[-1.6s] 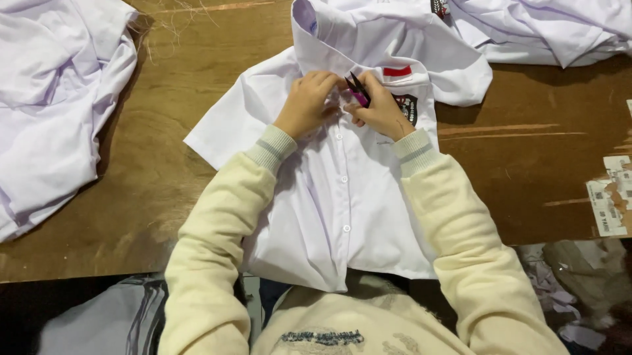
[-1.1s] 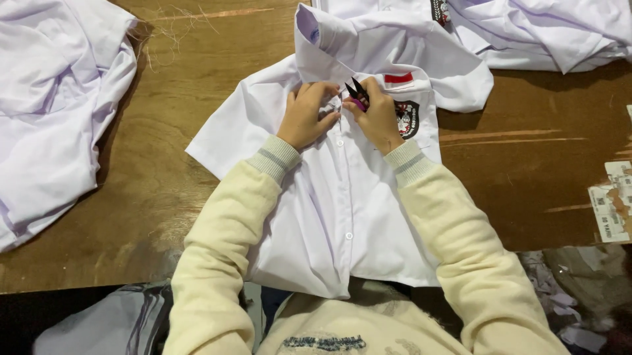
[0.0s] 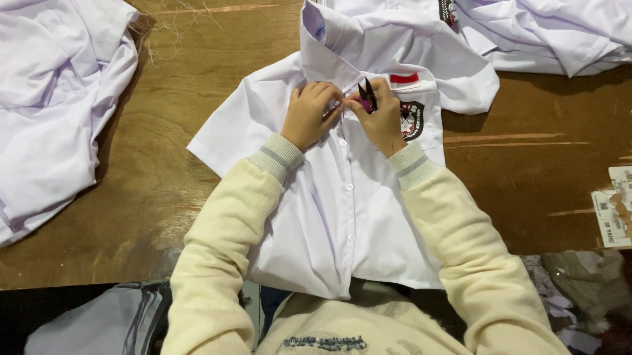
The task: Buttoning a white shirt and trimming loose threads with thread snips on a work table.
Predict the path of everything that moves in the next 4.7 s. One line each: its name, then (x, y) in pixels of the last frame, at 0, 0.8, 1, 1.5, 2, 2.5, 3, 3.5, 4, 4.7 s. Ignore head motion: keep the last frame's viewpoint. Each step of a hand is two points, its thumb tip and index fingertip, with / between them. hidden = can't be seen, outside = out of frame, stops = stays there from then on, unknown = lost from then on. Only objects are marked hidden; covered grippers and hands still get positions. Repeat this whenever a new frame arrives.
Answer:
black and purple thread snips: (368, 98) (363, 100) (359, 104) (361, 106) (360, 106) (361, 107) (368, 98) (378, 87) (383, 83) (382, 84)
left hand: (343, 107)/(340, 104) (338, 96)/(335, 95) (338, 97)/(336, 95) (340, 98)/(337, 96) (340, 99)/(337, 97) (340, 100)/(337, 98) (336, 95)/(334, 95) outside (135, 16)/(119, 13) (132, 53)/outside
right hand: (344, 99)/(362, 95) (355, 103)/(358, 89) (348, 113)/(349, 97) (348, 110)/(351, 100) (346, 107)/(350, 101) (345, 107)/(350, 103) (355, 93)/(360, 91) (375, 84)/(372, 83) (381, 84)/(375, 76) (376, 87)/(373, 78)

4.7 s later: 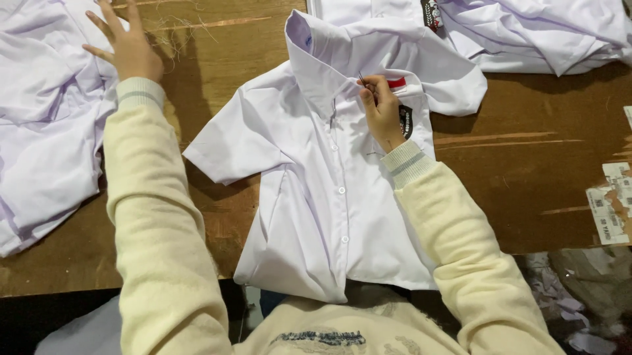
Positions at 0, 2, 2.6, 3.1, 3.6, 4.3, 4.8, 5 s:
white short-sleeved shirt with badge: (336, 163) (334, 135) (331, 138) (332, 139) (339, 142) (332, 155) stops
black and purple thread snips: (368, 87) (432, 83) (456, 154) stops
left hand: (132, 67)/(132, 1) (238, 64)/(223, 35) (196, 108)/(177, 99) (182, 80)/(172, 74) (144, 78)/(134, 62) (200, 150)/(212, 124) (288, 226)/(262, 242) (274, 226)/(264, 242)
right hand: (363, 90)/(361, 81) (413, 84)/(421, 78) (410, 203)/(420, 186) (325, 297)/(315, 286) (456, 248)/(462, 228) (407, 298)/(404, 302) (341, 202)/(345, 178) (339, 192)/(336, 172)

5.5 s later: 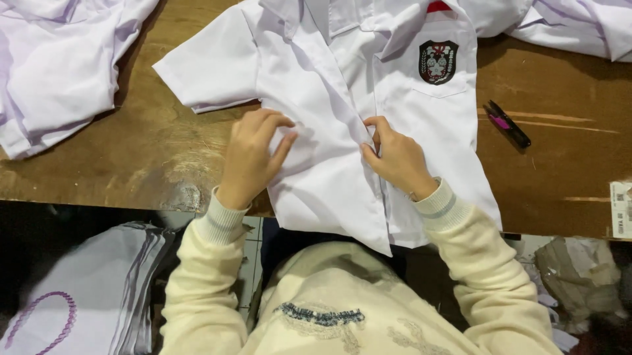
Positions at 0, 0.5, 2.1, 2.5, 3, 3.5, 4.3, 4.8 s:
left hand: (293, 133)/(292, 126) (284, 122)/(276, 118) unknown

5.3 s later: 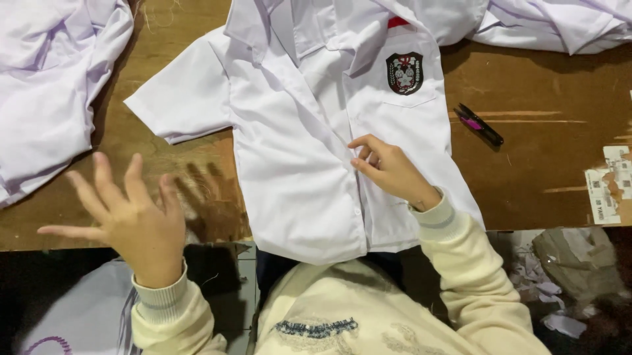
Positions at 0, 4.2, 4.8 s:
left hand: (166, 169)/(143, 161) (264, 14)/outside unknown
right hand: (355, 161)/(352, 148) (401, 268)/(400, 257) (409, 260)/(405, 274)

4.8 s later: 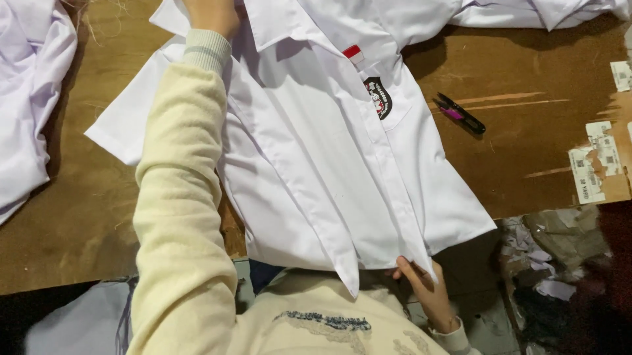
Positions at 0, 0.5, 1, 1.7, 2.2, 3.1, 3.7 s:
white short-sleeved shirt with badge: (326, 128) (318, 133) (317, 136) (313, 140) (312, 144) stops
right hand: (399, 260)/(396, 275) (397, 187)/(392, 173) (339, 130)/(345, 126) (338, 196)/(346, 201) (382, 168)/(381, 168) (391, 181)/(387, 166) (342, 192)/(343, 200)

